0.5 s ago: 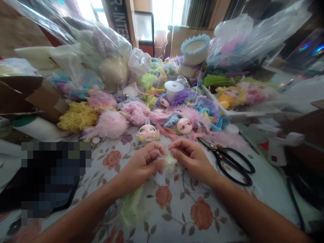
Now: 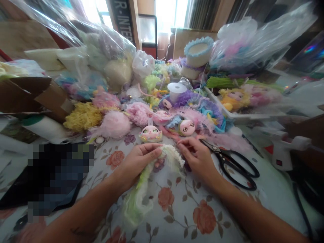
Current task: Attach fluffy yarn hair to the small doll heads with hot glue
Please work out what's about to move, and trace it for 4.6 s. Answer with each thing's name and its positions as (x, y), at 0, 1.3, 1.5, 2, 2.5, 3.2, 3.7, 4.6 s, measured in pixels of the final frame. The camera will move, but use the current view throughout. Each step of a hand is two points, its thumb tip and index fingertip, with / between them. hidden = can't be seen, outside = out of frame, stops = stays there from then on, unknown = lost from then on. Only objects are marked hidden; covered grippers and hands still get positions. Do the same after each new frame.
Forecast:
pale green fluffy yarn bundle: (163, 153) (168, 160) (169, 161) (167, 165) (168, 162) (166, 157) (166, 157) (168, 160)
left hand: (164, 150)/(166, 149) (169, 163)/(167, 160) (170, 161)/(166, 165) (166, 159)/(164, 162) (165, 163)/(163, 163) (166, 159)/(160, 159) (167, 161)/(161, 160) (170, 164)/(166, 153)
right hand: (179, 147)/(178, 149) (172, 156)/(175, 159) (171, 155)/(177, 162) (169, 156)/(176, 162) (171, 154)/(175, 160) (173, 160)/(169, 162) (172, 161)/(170, 162) (173, 167)/(172, 167)

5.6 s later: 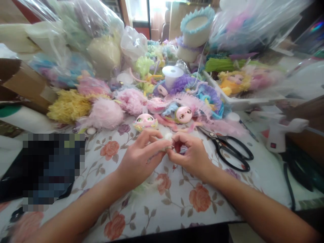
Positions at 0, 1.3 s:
left hand: (160, 151)/(173, 144) (164, 144)/(162, 140)
right hand: (169, 149)/(173, 150) (167, 146)/(167, 148)

